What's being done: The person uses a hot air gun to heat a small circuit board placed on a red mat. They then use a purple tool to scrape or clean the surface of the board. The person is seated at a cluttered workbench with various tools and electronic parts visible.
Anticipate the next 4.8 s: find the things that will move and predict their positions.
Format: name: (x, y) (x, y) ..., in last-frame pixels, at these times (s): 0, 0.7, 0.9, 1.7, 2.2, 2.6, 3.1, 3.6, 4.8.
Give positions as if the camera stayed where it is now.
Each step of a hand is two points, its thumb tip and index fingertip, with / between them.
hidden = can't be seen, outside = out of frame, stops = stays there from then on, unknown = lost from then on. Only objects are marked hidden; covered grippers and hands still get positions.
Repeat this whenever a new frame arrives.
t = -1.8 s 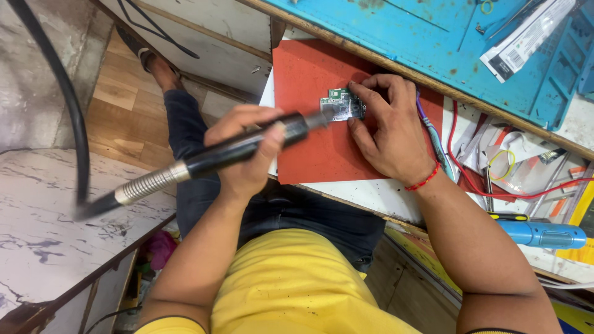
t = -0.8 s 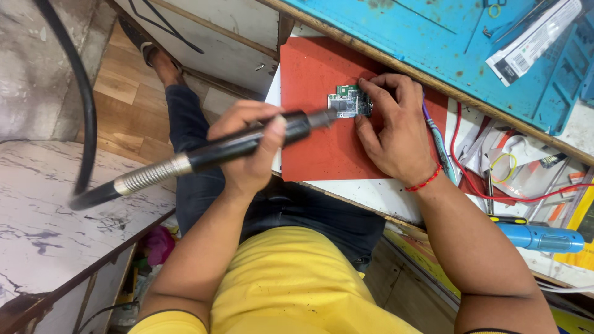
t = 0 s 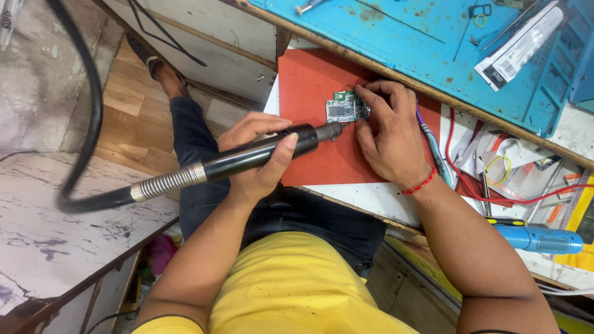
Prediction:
black hot air gun: (237, 161) (227, 153) (223, 151) (228, 153) (221, 154) (230, 159) (224, 154) (219, 151) (207, 144)
left hand: (289, 132)/(282, 122) (284, 126)/(275, 115) (278, 123)/(270, 114) (279, 123)/(271, 116) (274, 123)/(266, 116) (286, 127)/(275, 120) (277, 124)/(269, 121) (273, 121)/(265, 116) (258, 122)/(261, 123)

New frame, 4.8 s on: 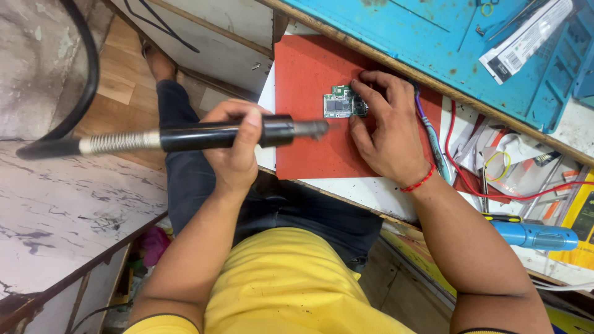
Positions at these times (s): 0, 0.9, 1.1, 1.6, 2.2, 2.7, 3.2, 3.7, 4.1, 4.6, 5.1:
black hot air gun: (202, 135) (217, 142) (209, 146) (215, 145) (217, 147) (224, 147) (219, 143) (218, 145) (207, 140) (204, 141) (196, 135)
left hand: (257, 113)/(259, 114) (268, 113)/(264, 106) (265, 118)/(262, 114) (275, 116)/(269, 109) (276, 115)/(268, 107) (280, 118)/(272, 110) (279, 116)/(271, 109) (275, 115)/(269, 110) (262, 111)/(258, 110) (258, 110)/(252, 107) (255, 107)/(254, 108)
right hand: (356, 120)/(355, 84) (358, 121)/(356, 85) (356, 121)/(356, 85) (357, 120)/(355, 85) (358, 122)/(356, 86) (357, 117)/(359, 81) (354, 119)/(361, 79) (358, 114)/(360, 76) (359, 117)/(365, 75) (356, 119)/(362, 81) (356, 123)/(356, 87)

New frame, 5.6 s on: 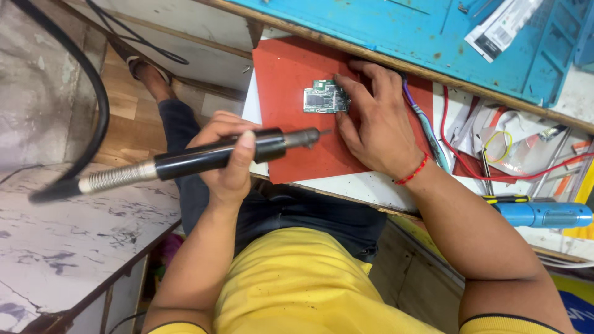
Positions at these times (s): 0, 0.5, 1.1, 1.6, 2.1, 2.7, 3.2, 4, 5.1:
black hot air gun: (197, 160) (201, 168) (194, 155) (198, 162) (194, 152) (213, 171) (212, 165) (209, 167) (201, 154)
small green circuit board: (325, 97) (325, 98) (334, 103) (338, 105) (340, 100) (336, 99) stops
left hand: (249, 134)/(246, 130) (246, 131)/(240, 129) (234, 123)/(230, 122) (246, 128)/(240, 123) (240, 121)/(234, 118) (253, 134)/(244, 124) (255, 131)/(249, 121) (259, 131)/(254, 122) (250, 123)/(242, 112)

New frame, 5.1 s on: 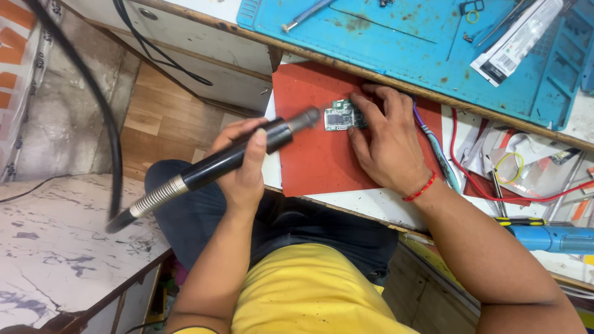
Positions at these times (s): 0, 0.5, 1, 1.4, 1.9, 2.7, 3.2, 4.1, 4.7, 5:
left hand: (263, 136)/(256, 126) (271, 138)/(262, 127) (268, 136)/(262, 127) (274, 142)/(267, 135) (266, 142)/(260, 133) (253, 136)/(250, 131) (260, 136)/(255, 131) (268, 141)/(260, 131) stops
right hand: (352, 130)/(353, 95) (350, 136)/(347, 101) (350, 136)/(347, 101) (349, 131)/(353, 92) (347, 128)/(354, 92) (348, 130)/(344, 102) (357, 123)/(355, 89) (355, 124)/(363, 84) (354, 125)/(360, 88) (354, 126)/(360, 89)

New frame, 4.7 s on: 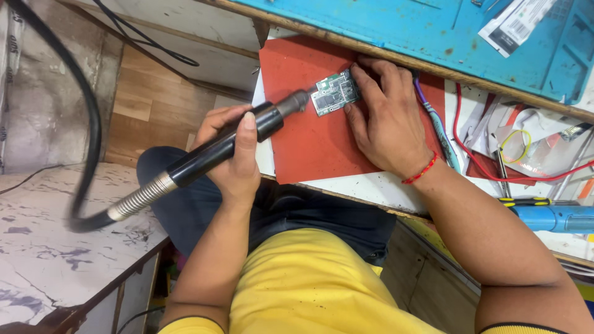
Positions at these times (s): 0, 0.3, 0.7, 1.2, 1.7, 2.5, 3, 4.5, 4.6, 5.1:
black hot air gun: (204, 157) (209, 158) (217, 164) (213, 164) (204, 160) (210, 168) (208, 164) (220, 170) (207, 165) (210, 165)
left hand: (254, 125)/(247, 119) (257, 125)/(247, 116) (268, 132)/(257, 122) (261, 133)/(252, 124) (249, 125)/(242, 119) (261, 135)/(253, 125) (255, 128)/(245, 119) (269, 136)/(257, 125) (256, 129)/(245, 121) (256, 128)/(244, 121)

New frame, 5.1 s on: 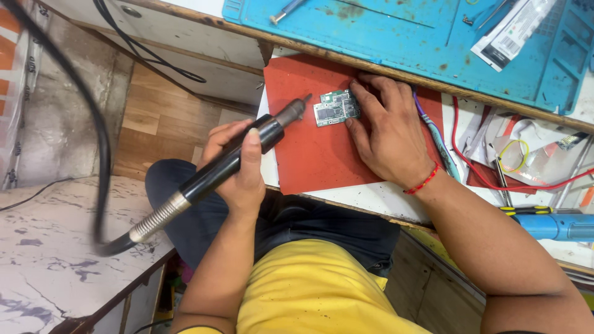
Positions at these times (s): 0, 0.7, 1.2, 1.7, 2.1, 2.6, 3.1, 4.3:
left hand: (258, 137)/(246, 130) (263, 145)/(252, 134) (267, 148)/(258, 137) (266, 146)/(257, 138) (265, 145)/(255, 136) (267, 143)/(257, 134) (259, 137)/(253, 130) (259, 137)/(250, 132)

